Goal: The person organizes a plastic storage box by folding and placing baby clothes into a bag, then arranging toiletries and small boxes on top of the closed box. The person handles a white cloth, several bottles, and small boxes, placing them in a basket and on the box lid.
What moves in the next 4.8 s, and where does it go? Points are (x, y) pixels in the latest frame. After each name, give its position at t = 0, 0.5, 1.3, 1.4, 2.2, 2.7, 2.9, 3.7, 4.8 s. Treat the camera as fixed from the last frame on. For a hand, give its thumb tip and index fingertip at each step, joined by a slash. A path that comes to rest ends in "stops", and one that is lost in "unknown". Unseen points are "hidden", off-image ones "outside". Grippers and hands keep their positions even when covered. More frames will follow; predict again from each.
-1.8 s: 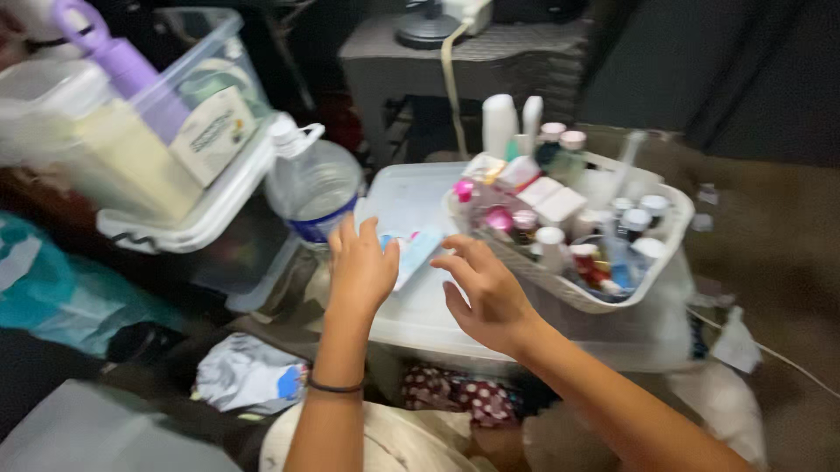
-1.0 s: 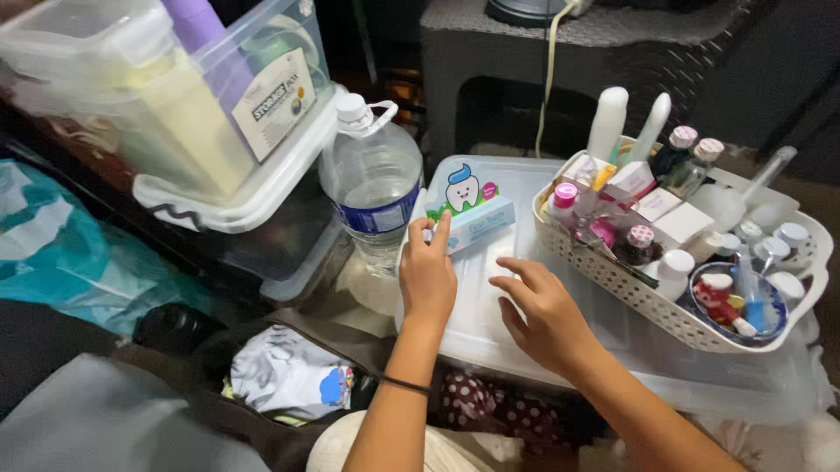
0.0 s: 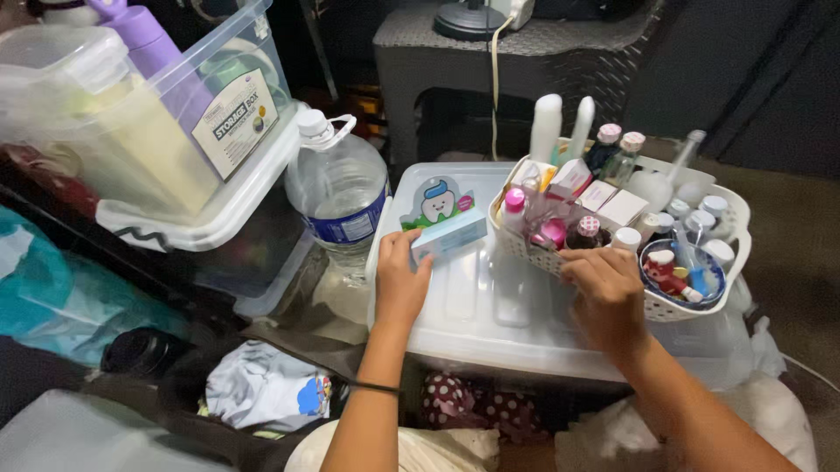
light blue toothpaste box with tooth cartoon: (446, 227) (436, 226) (435, 167) (433, 167) (433, 174) stops
white perforated basket of toiletries: (619, 236) (622, 237) (595, 230) stops
white Johnson's baby lotion bottle: (545, 131) (545, 131) (545, 131) (545, 131) (522, 156) (530, 115) (477, 129) (403, 231) (423, 275)
left hand: (430, 258)/(418, 231) (421, 257)/(409, 234) (405, 256)/(402, 231) (402, 253)/(402, 232) (409, 252)/(407, 237) (412, 249)/(407, 236) (436, 251)/(396, 219) (351, 236)/(416, 234) (419, 289)/(452, 259)
right hand: (579, 269)/(572, 278) (610, 272)/(617, 268) (457, 141)/(455, 134) (455, 138)/(451, 133) (490, 141)/(515, 105) (525, 60)/(531, 52) (476, 79)/(484, 64) (399, 161)/(399, 174) (406, 182)/(398, 197)

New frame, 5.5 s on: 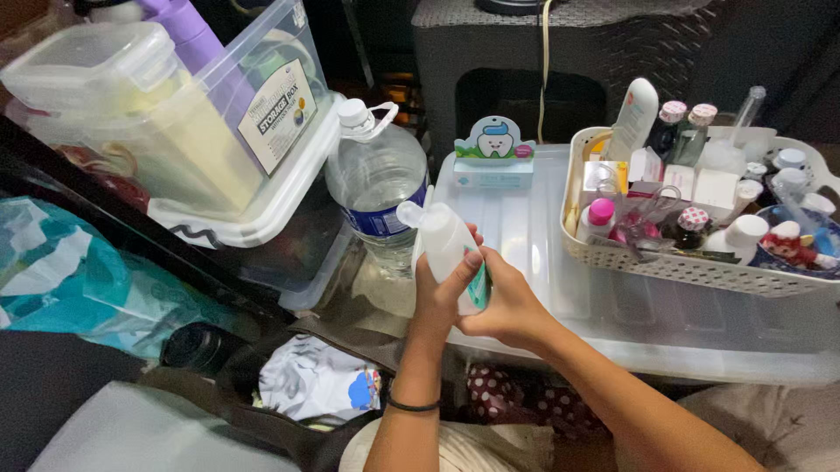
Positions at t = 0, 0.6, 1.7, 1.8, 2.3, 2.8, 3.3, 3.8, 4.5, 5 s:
white Johnson's baby lotion bottle: (453, 256) (458, 254) (500, 308) (501, 308) (499, 314) (484, 257) (457, 227) (457, 223) stops
OFF lotion bottle with orange cap: (633, 121) (633, 121) (633, 121) (633, 121) (633, 121) (633, 121) (633, 121) (614, 97) (586, 61) (506, 209)
left hand: (476, 254)/(471, 232) (480, 246)/(478, 232) (489, 299)/(537, 276) (490, 294)/(539, 278) (480, 281)/(527, 284) (463, 254)/(489, 246) (486, 277)/(425, 218) (486, 261)/(424, 222) (496, 229)/(422, 189) (502, 231)/(500, 218)
right hand: (456, 318)/(459, 255) (457, 321)/(471, 255) (492, 216)/(468, 202) (495, 250)/(473, 208) (492, 269)/(483, 242) (474, 226)/(473, 185) (449, 179)/(455, 170) (579, 127)/(587, 100) (624, 73)/(626, 2) (504, 146)/(516, 138)

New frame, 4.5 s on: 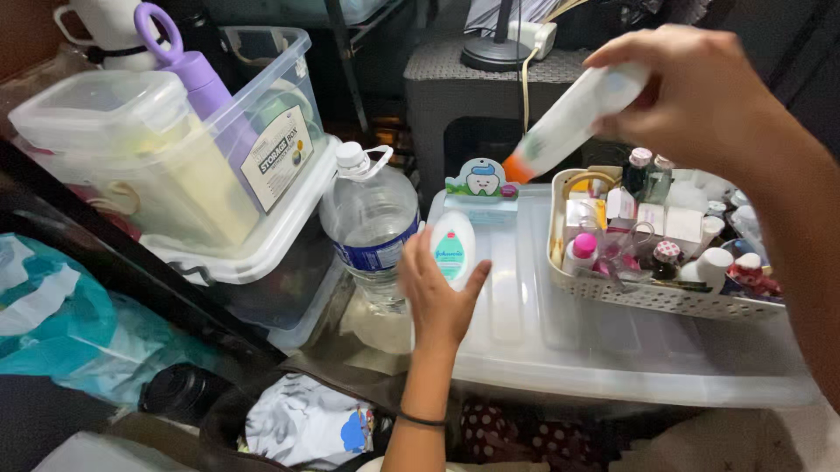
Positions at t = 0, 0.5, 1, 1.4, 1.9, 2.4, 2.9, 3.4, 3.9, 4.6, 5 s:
white perforated basket of toiletries: (676, 246) (676, 246) (676, 246) (676, 246) (676, 246) (676, 246) (676, 246) (676, 246) (676, 246) (657, 255) (690, 275)
OFF lotion bottle with orange cap: (575, 121) (505, 243) (496, 256) stops
dark green oil bottle: (635, 174) (635, 174) (635, 174) (636, 178) (638, 183) (623, 126) (538, 251) (509, 287) (517, 280) (585, 280) (617, 252)
left hand: (495, 262)/(425, 225) (500, 264)/(497, 253) (515, 300)/(504, 270) (520, 298)/(498, 263) (519, 291)/(501, 262) (508, 279)/(497, 258) (488, 278)/(504, 259) (509, 292)/(515, 274) (516, 287)/(511, 278) (564, 286)/(560, 276) (583, 258)/(583, 250)
right hand: (606, 128)/(604, 72) (501, 187)/(511, 180) (488, 230)/(496, 233) (559, 166)/(555, 148) (634, 171)/(621, 165) (649, 54)/(652, 51) (533, 178)/(536, 179) (506, 215)/(520, 230) (603, 194)/(605, 194) (773, 234)/(761, 224) (825, 321)/(824, 328)

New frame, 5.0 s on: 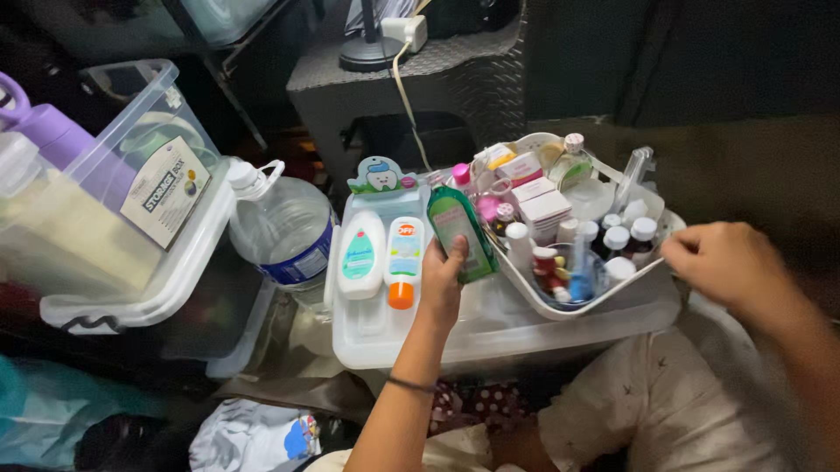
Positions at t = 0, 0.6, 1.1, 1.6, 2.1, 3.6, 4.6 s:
dark green oil bottle: (459, 232) (466, 209) (419, 248) (410, 264) (438, 254) (418, 283) (418, 283)
clear oil bottle with light green label: (570, 165) (570, 165) (570, 165) (570, 165) (570, 165) (595, 127) (425, 233)
left hand: (458, 238)/(464, 229) (463, 214)/(474, 208) (422, 255)/(423, 248) (390, 271)/(381, 258) (411, 292)/(400, 279) (419, 291)/(416, 279) (397, 278)/(391, 268)
right hand: (669, 249)/(673, 254) (656, 295)/(655, 287) (546, 246)/(544, 222) (408, 208)/(411, 207) (435, 213)/(449, 213) (605, 72)/(614, 66) (405, 170)/(417, 189)

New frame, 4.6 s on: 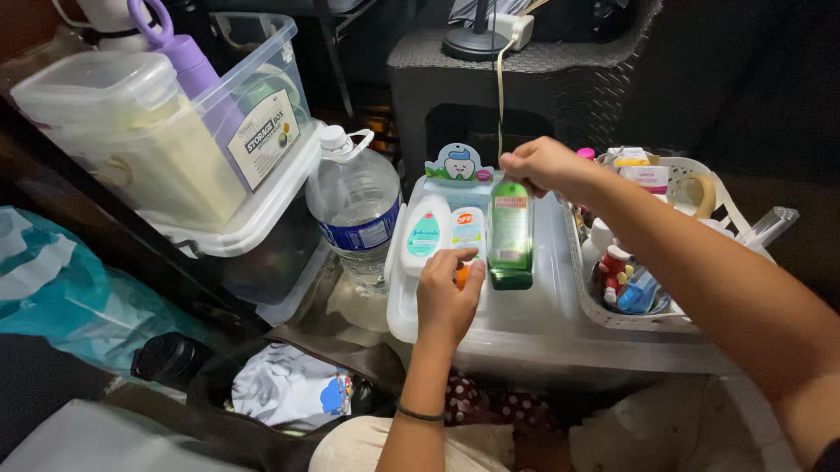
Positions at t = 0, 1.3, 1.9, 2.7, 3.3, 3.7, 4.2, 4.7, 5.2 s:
dark green oil bottle: (512, 278) (512, 278) (518, 266) (502, 182) (508, 183) (511, 184) (520, 167) stops
clear oil bottle with light green label: (511, 226) (505, 249) (507, 251) (520, 194) (522, 196) (531, 197) (526, 196) (522, 194) (530, 186)
left hand: (482, 261)/(475, 251) (504, 290)/(502, 251) (481, 290)/(489, 244) (495, 278)/(479, 246) (489, 274)/(476, 251) (488, 274)/(475, 252) (486, 273)/(473, 250) (482, 269)/(469, 248) (436, 252)/(412, 236)
right hand: (500, 161)/(506, 182) (485, 209)/(499, 208) (497, 206)/(515, 211) (506, 144)/(524, 139) (508, 144)/(530, 142) (512, 146)/(534, 137) (503, 148)/(534, 121) (492, 153)/(531, 119) (464, 223)/(476, 197)

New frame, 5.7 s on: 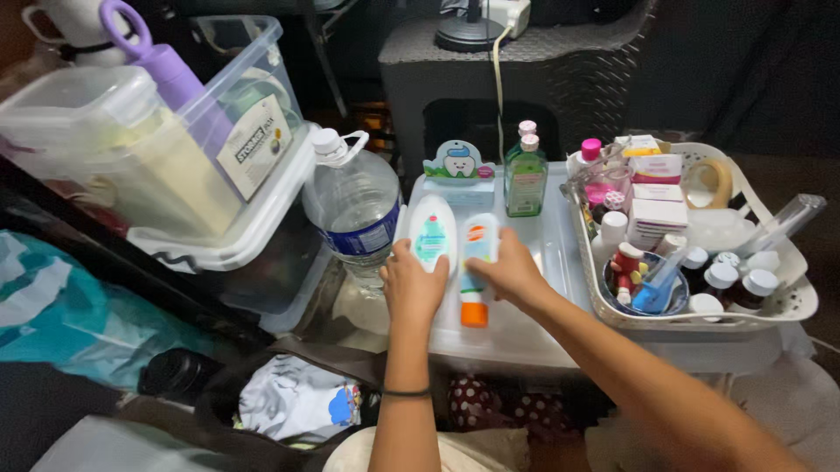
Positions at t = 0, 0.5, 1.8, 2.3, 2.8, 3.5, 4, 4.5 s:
white Johnson's baby lotion bottle: (432, 233) (426, 220) (421, 155) stops
OFF lotion bottle with orange cap: (476, 266) (515, 259) (457, 215) (429, 202) (423, 202) (414, 182) stops
dark green oil bottle: (520, 153) (520, 153) (520, 153) (520, 153) (506, 167) (455, 240) (413, 247) (412, 235)
clear oil bottle with light green label: (526, 180) (526, 180) (526, 180) (526, 180) (518, 187) (463, 266) (424, 261) (419, 251)
left hand: (447, 258)/(404, 239) (451, 255)/(395, 225) (423, 254)/(413, 220) (445, 240)/(420, 213) (443, 245)/(392, 217) (448, 291)/(424, 232) (423, 279)/(408, 255) (417, 269)/(402, 243)
right hand: (469, 262)/(487, 240) (497, 263)/(529, 234) (453, 229)/(466, 207) (438, 216)/(452, 194) (501, 135)/(532, 122) (445, 195)/(465, 190) (402, 203)/(416, 204) (387, 202)/(416, 191)

